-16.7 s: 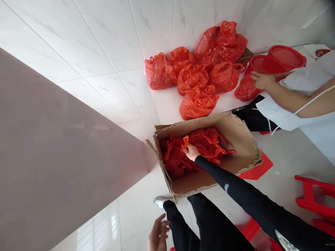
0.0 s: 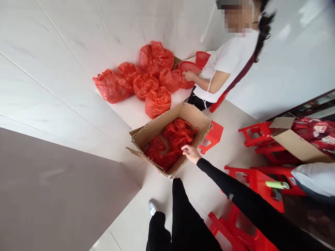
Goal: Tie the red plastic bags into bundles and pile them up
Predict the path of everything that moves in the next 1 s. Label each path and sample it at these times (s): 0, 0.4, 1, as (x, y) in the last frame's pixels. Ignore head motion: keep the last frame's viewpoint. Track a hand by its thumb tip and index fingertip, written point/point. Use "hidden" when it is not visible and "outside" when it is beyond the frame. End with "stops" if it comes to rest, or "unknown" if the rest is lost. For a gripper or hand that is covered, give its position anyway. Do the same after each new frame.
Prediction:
knotted red plastic bag: (164, 162) (164, 162) (167, 168)
right hand: (180, 153)/(181, 150) (169, 153)/(170, 151) (170, 145)/(170, 143)

